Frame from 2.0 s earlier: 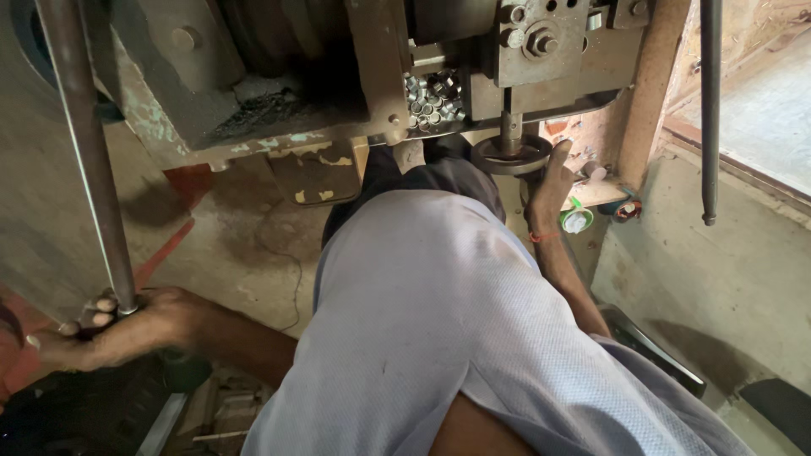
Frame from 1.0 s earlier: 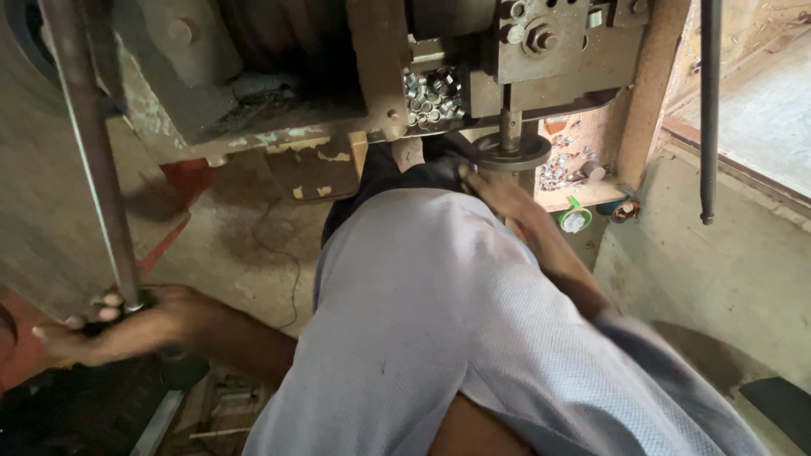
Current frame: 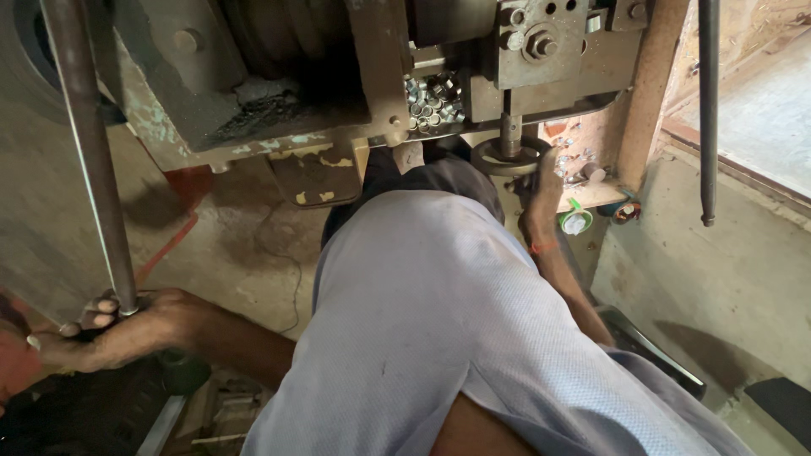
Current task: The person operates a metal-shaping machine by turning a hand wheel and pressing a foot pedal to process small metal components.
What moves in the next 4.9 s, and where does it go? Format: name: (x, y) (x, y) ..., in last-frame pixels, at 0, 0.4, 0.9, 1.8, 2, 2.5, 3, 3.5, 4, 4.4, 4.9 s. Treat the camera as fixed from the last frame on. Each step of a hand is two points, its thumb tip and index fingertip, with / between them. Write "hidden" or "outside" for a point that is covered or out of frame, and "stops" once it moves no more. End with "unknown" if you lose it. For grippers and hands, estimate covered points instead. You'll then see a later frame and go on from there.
long steel lever: (94, 155) (95, 155) (93, 158) (96, 159) (96, 160) (96, 160) (95, 161) (112, 164) (98, 161) stops
left hand: (46, 346)/(72, 321) (99, 298)/(57, 342) (65, 354)/(60, 320) (46, 348)/(60, 318) (46, 350)/(60, 317) (54, 353)/(58, 314) (52, 349)/(84, 327) (120, 293)/(75, 341) (60, 355)/(46, 322) (50, 349)/(85, 325) (50, 350)/(87, 325)
right hand: (554, 157)/(520, 154) (572, 144)/(532, 150) (508, 152)/(496, 150) (519, 161)/(508, 163) (486, 170)/(486, 186) (569, 143)/(528, 149) (479, 165)/(480, 177) (487, 175)/(483, 168) (515, 167)/(504, 166) (537, 157)/(509, 164) (578, 143)/(541, 170)

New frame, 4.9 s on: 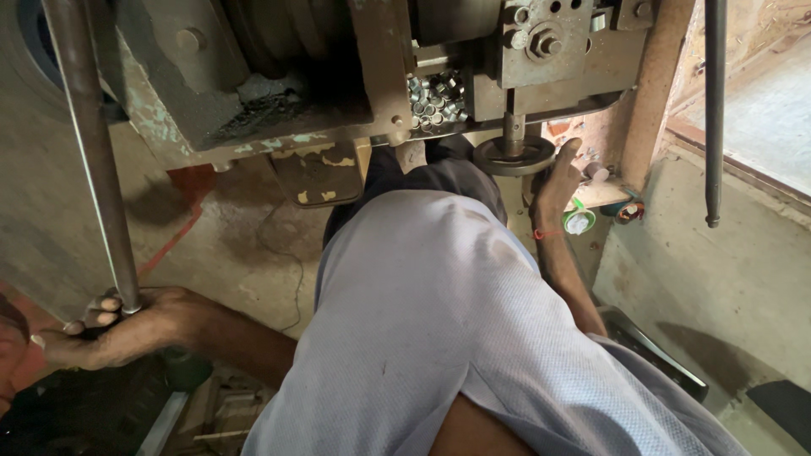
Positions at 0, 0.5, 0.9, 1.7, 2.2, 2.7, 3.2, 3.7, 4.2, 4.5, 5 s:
long steel lever: (95, 155) (97, 162) (117, 165) (99, 159) (97, 161) (98, 163) (106, 167) (99, 162) (98, 161) (100, 162) (105, 164)
left hand: (51, 347)/(88, 322) (56, 351)/(63, 314) (112, 319)/(73, 322) (48, 344)/(88, 325) (65, 357)/(92, 319) (64, 352)/(50, 315) (101, 316)/(62, 330) (48, 346)/(89, 325) (58, 360)/(84, 316) (68, 350)/(55, 320) (83, 337)/(64, 322)
right hand: (582, 142)/(544, 170) (532, 162)/(521, 159) (500, 157)/(496, 153) (532, 158)/(506, 178) (578, 146)/(537, 171) (535, 162)/(525, 157) (498, 164)/(499, 162) (496, 160)/(488, 164) (572, 144)/(530, 159) (561, 155)/(529, 171) (508, 194)/(497, 191)

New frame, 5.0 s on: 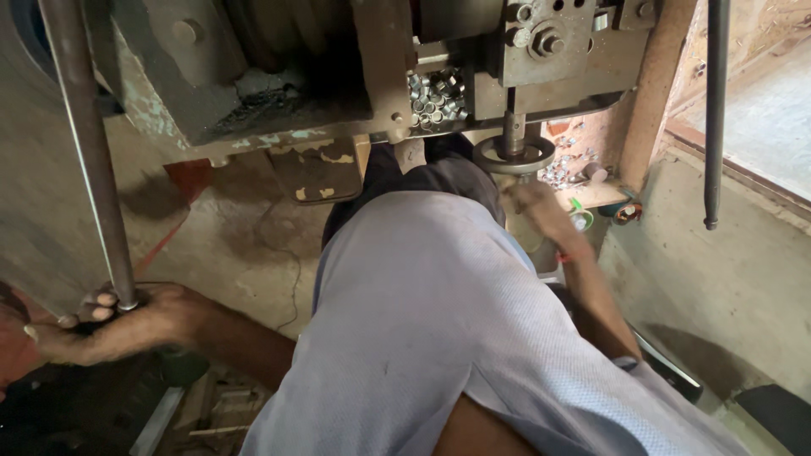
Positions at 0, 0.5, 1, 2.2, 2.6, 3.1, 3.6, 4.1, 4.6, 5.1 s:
left hand: (72, 332)/(53, 316) (45, 344)/(59, 312) (50, 346)/(70, 313) (48, 339)/(87, 321) (42, 346)/(86, 321) (59, 346)/(56, 312) (53, 348)/(46, 303) (49, 342)/(60, 310) (68, 337)/(60, 308) (47, 351)/(37, 309)
right hand: (507, 191)/(496, 188) (480, 176)/(482, 182) (509, 160)/(494, 186) (506, 186)/(497, 183) (493, 168)/(490, 171) (498, 162)/(488, 184) (577, 140)/(537, 160) (495, 153)/(496, 150) (498, 161)/(498, 156) (509, 157)/(500, 158)

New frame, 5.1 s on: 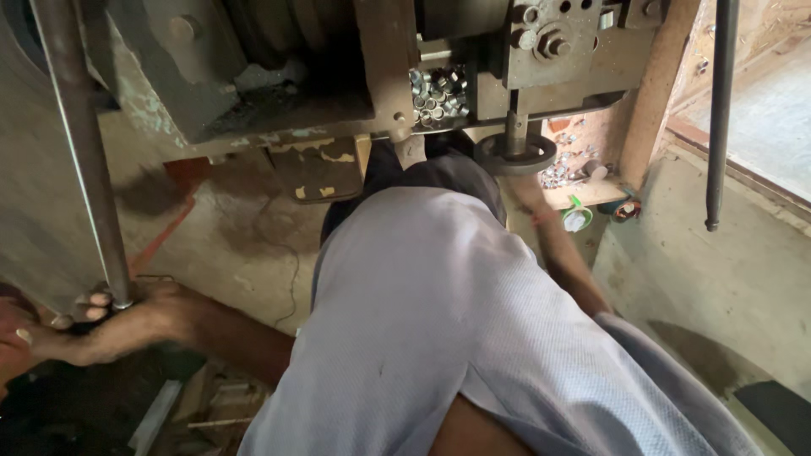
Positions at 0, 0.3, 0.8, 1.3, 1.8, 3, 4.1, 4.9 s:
left hand: (47, 353)/(37, 311) (48, 353)/(73, 314) (42, 340)/(87, 321) (63, 352)/(33, 311) (45, 345)/(50, 308) (51, 343)/(88, 311) (138, 281)/(47, 333) (49, 342)/(76, 306)
right hand: (511, 159)/(503, 159) (564, 154)/(529, 171) (579, 146)/(544, 169) (532, 172)/(517, 175) (494, 169)/(490, 165) (584, 148)/(540, 165) (492, 177)/(485, 178) (583, 142)/(537, 159)

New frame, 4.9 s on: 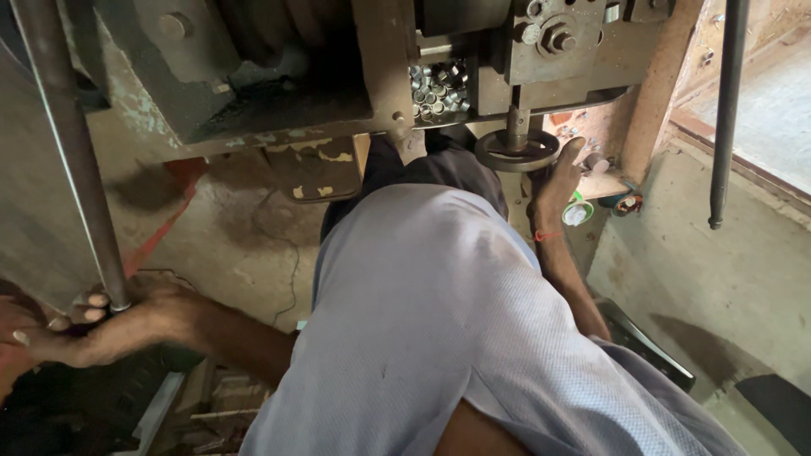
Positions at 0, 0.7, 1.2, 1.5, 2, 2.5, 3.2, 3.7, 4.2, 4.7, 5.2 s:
long steel lever: (77, 155) (78, 156) (96, 157) (78, 154) (75, 148) (76, 150) stops
left hand: (41, 345)/(68, 308) (41, 335)/(88, 322) (65, 343)/(54, 319) (40, 350)/(42, 318) (38, 340)/(81, 321) (38, 347)/(49, 307) (40, 339)/(87, 321) (51, 340)/(41, 309) (44, 348)/(63, 305) (45, 348)/(54, 304) (42, 342)/(65, 313)
right hand: (584, 138)/(537, 155) (478, 160)/(486, 148) (505, 167)/(511, 173) (484, 176)/(477, 174) (506, 160)/(495, 176) (584, 144)/(539, 155) (530, 160)/(519, 162) (495, 167)/(488, 166) (486, 166)/(485, 171) (578, 143)/(534, 147) (486, 161)/(487, 152)

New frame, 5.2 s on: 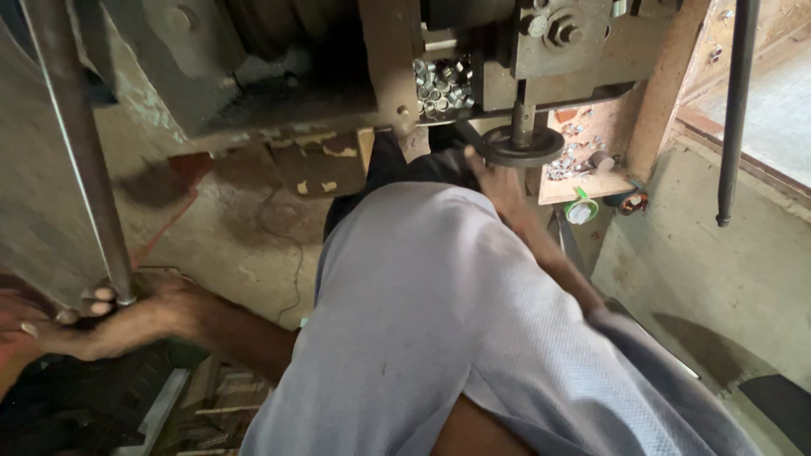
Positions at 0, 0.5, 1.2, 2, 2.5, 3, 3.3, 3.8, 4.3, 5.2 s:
long steel lever: (87, 152) (103, 156) (92, 150) (86, 149) (88, 149) (93, 153) (91, 148) stops
left hand: (52, 336)/(74, 308) (73, 330)/(50, 320) (51, 333)/(60, 302) (63, 348)/(28, 312) (61, 336)/(52, 301) (58, 342)/(36, 310) (68, 333)/(32, 310) (64, 345)/(27, 322) (119, 276)/(49, 331) (106, 264)/(54, 325)
right hand: (492, 159)/(493, 150) (500, 165)/(496, 169) (504, 156)/(498, 167) (591, 142)/(556, 168) (528, 169)/(522, 161) (503, 174)/(502, 165) (526, 158)/(524, 148) (582, 142)/(541, 143) (577, 139)/(540, 145) (497, 178)/(496, 184)

